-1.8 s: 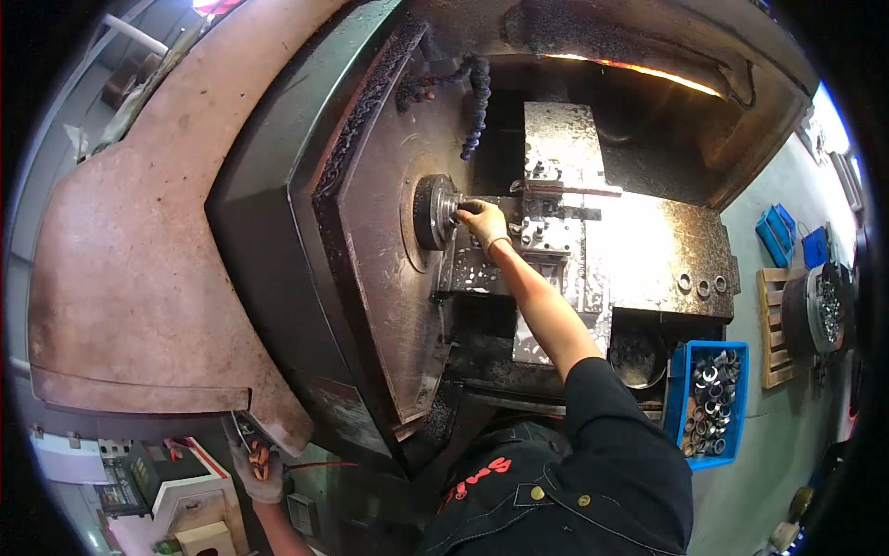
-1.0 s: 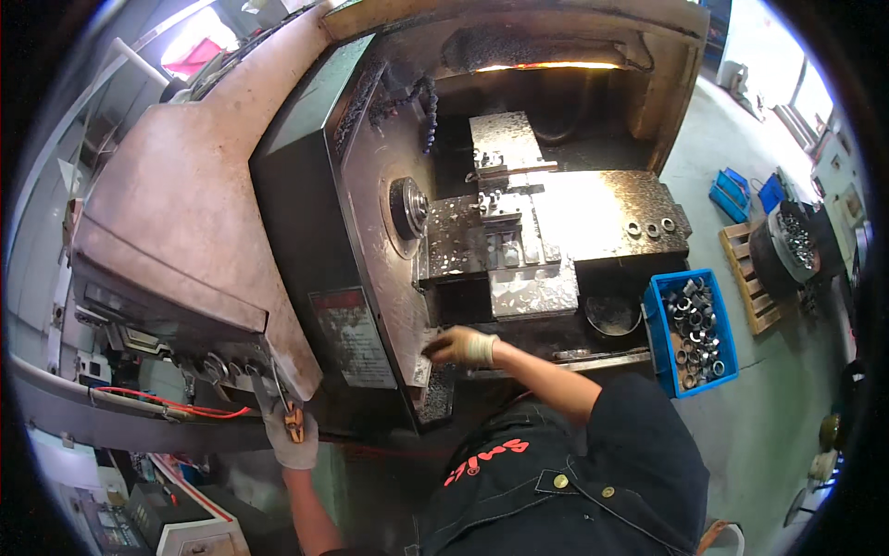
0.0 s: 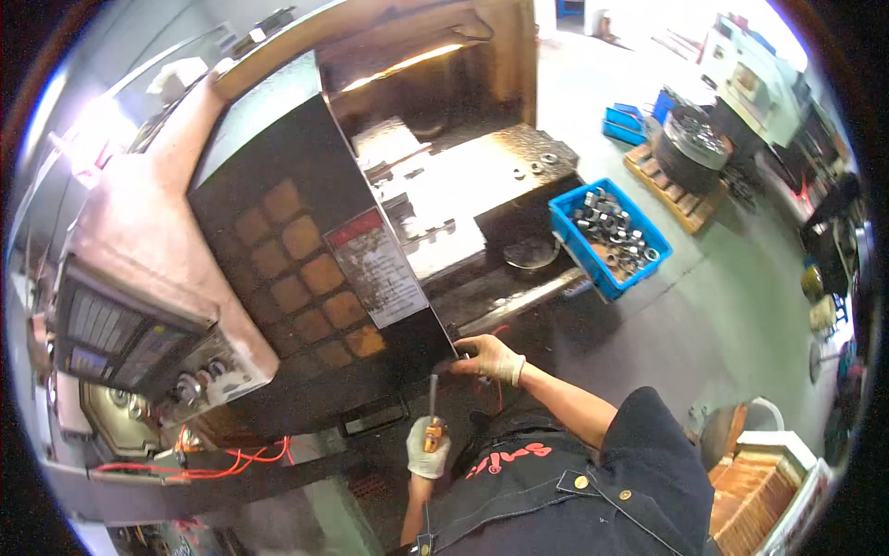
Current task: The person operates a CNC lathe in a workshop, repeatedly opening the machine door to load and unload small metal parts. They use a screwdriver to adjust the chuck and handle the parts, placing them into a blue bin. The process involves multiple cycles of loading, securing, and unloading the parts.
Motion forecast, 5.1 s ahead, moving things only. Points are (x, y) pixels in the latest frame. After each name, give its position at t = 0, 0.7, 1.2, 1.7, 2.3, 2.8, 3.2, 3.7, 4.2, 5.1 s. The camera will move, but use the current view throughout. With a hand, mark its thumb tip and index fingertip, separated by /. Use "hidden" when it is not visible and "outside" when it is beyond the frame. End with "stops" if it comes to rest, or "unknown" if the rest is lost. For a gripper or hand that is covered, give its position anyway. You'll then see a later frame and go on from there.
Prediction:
orange-handled screwdriver: (433, 423) (618, 404) (633, 438) (595, 480) (544, 524) (526, 553) outside outside outside outside
dark sliding lathe door with amber grid window: (313, 257) (446, 227) hidden hidden hidden hidden hidden hidden hidden hidden
small machined metal ring: hidden (680, 388) (666, 452) (610, 508) (550, 537) outside outside outside outside outside
left hand: (443, 435)/(438, 423) (607, 413)/(618, 403) (621, 438)/(630, 435) (584, 477)/(592, 475) (543, 515)/(547, 515) (526, 548)/(530, 548) (524, 551)/(525, 554) (531, 553)/(536, 552) outside outside
right hand: (454, 370)/(448, 355) (693, 382)/(689, 369) (672, 457)/(676, 449) (606, 510)/(615, 509) (539, 534)/(550, 534) outside outside outside outside outside

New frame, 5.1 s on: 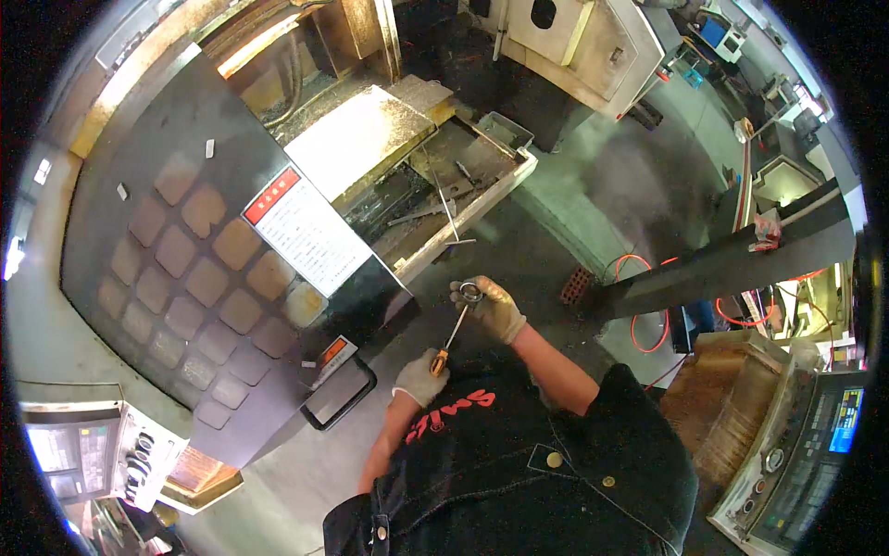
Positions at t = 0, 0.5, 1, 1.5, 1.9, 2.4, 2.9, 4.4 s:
small machined metal ring: (469, 292) (476, 290) (484, 281) (461, 294) (471, 292) (460, 289) (456, 302) (472, 270)
right hand: (484, 281)/(471, 281) (480, 269)/(470, 277) (491, 262)/(481, 268) (462, 274)/(454, 282) (472, 271)/(462, 277) (457, 271)/(451, 280) (455, 287)/(448, 286) (474, 253)/(465, 256)

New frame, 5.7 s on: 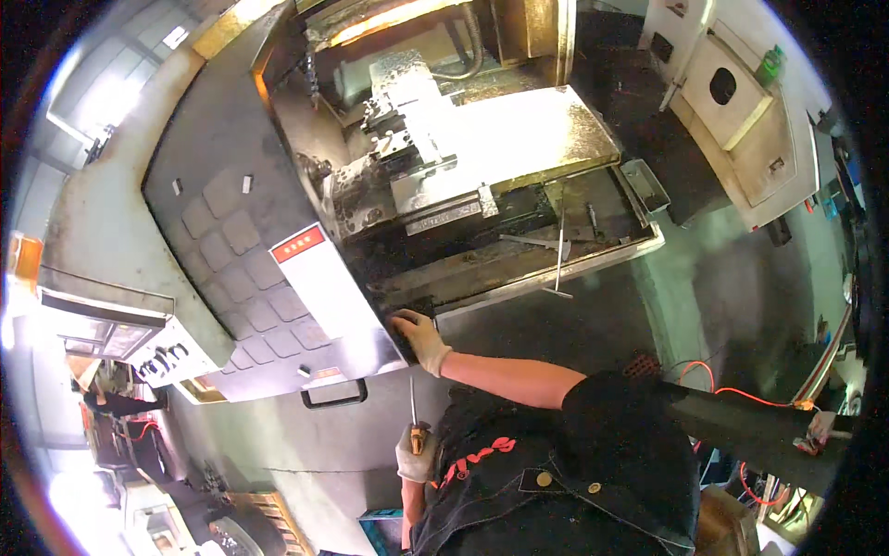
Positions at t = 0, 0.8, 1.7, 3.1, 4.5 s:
orange-handled screwdriver: (415, 425) (387, 367) (360, 311) (328, 248) (349, 293)
gray sliding lathe door with grid window: (257, 264) (198, 260) stops
small machined metal ring: hidden (441, 354) (354, 188) (349, 249) hidden
left hand: (433, 435)/(429, 429) (394, 381)/(387, 375) (371, 322)/(363, 327) (342, 256)/(337, 247) (363, 302)/(355, 295)
right hand: (396, 316)/(388, 317) (442, 338)/(437, 340) (350, 179)/(348, 180) (354, 246)/(345, 239) (327, 180)/(331, 164)

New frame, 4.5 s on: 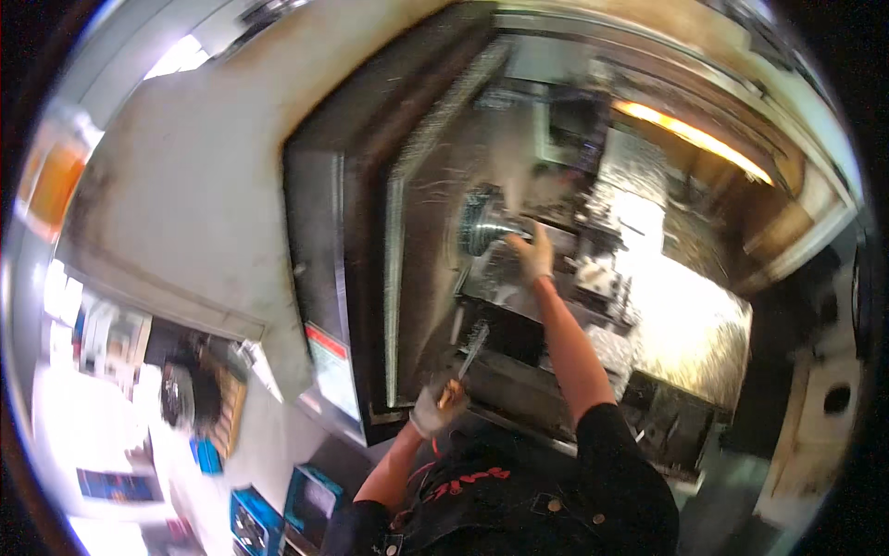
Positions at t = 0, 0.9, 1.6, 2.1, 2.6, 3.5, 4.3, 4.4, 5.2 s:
orange-handled screwdriver: (456, 382) (274, 412) (256, 398) (251, 394) (278, 396) (345, 498) (456, 544) (456, 545) (346, 519)
gray sliding lathe door with grid window: (322, 285) (322, 285) (322, 285) (322, 285) (322, 285) (325, 379) (491, 396) (497, 395) (380, 507)
small machined metal ring: (524, 235) hidden hidden hidden hidden hidden hidden hidden (335, 517)
left hand: (462, 401)/(460, 389) (262, 395)/(263, 387) (260, 398)/(266, 372) (260, 375)/(263, 369) (275, 414)/(276, 396) (368, 514)/(355, 502) outside/(454, 545) outside/(453, 546) (355, 534)/(347, 517)
right hand: (511, 234)/(526, 218) (538, 213)/(541, 216) (546, 219)/(546, 220) (531, 221)/(536, 222) (429, 366)/(431, 348) (397, 434)/(403, 413) (573, 509)/(584, 482) (579, 511)/(588, 485) (350, 522)/(336, 501)

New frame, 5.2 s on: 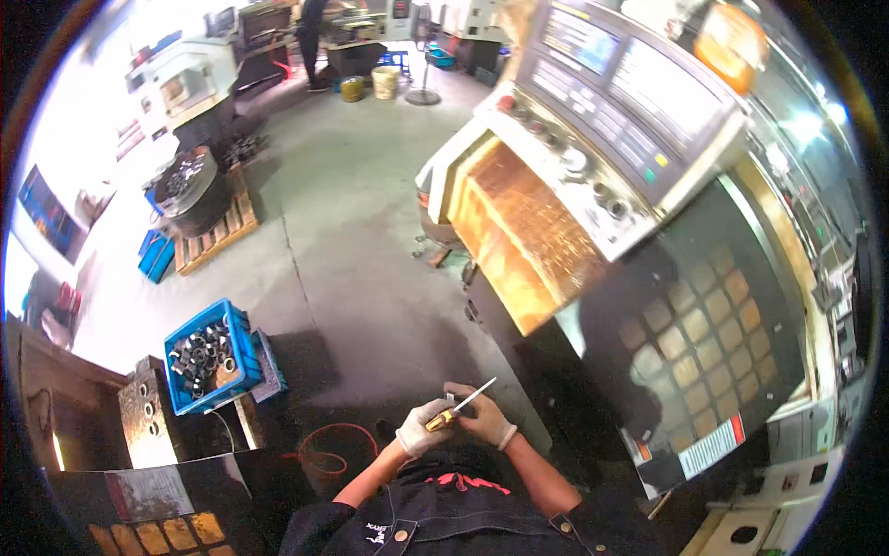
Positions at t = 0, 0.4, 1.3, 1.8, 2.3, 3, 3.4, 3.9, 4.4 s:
orange-handled screwdriver: (453, 411) (333, 392) (305, 431) (378, 483) (411, 492) (408, 469) (415, 477) (403, 505) (437, 540)
small machined metal ring: (457, 402) (337, 378) (244, 407) (258, 441) hidden hidden hidden hidden hidden
metal ring blank: hidden hidden hidden hidden hidden hidden (222, 369) (203, 396) hidden
left hand: (452, 433)/(455, 410) (346, 413)/(339, 388) (313, 425)/(297, 422) (386, 470)/(379, 478) (421, 480)/(411, 487) (416, 461)/(414, 471) (418, 471)/(417, 475) (416, 504)/(408, 508) (450, 537)/(440, 541)
right hand: (454, 417)/(452, 387) (338, 392)/(327, 370) (232, 395)/(239, 410) (250, 439)/(256, 445) (222, 449)/(224, 443) (230, 381)/(234, 379) (233, 376)/(232, 372) (199, 389)/(192, 396) (204, 437)/(204, 449)

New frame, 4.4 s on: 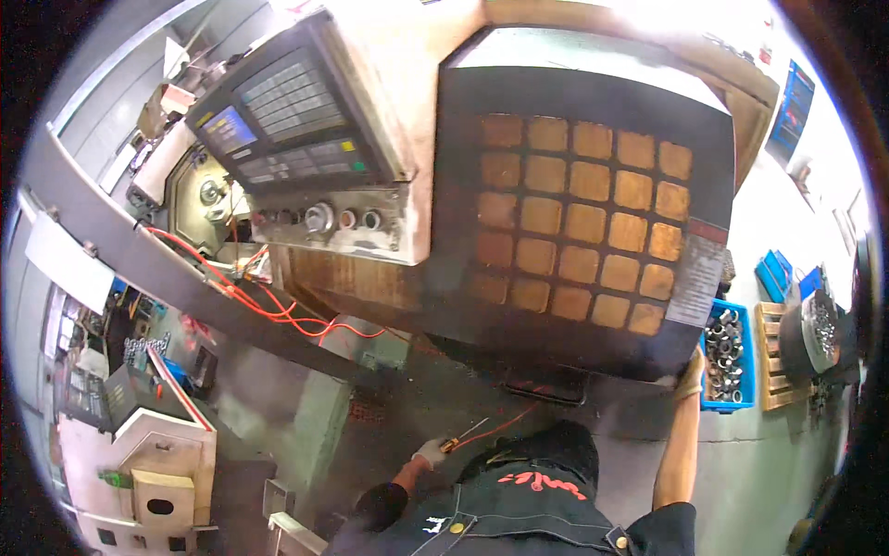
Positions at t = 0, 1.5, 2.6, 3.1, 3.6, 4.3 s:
orange-handled screwdriver: (456, 441) (502, 307) (500, 257) (512, 222) (523, 204) (517, 211)
left hand: (450, 453)/(451, 440) (511, 319)/(497, 311) (511, 267)/(497, 267) (516, 238)/(505, 236) (525, 218)/(514, 211) (516, 222)/(509, 217)
right hand: (693, 340)/(683, 330) (522, 186)/(524, 189) (529, 177)/(527, 179) (527, 181)/(521, 185) stops

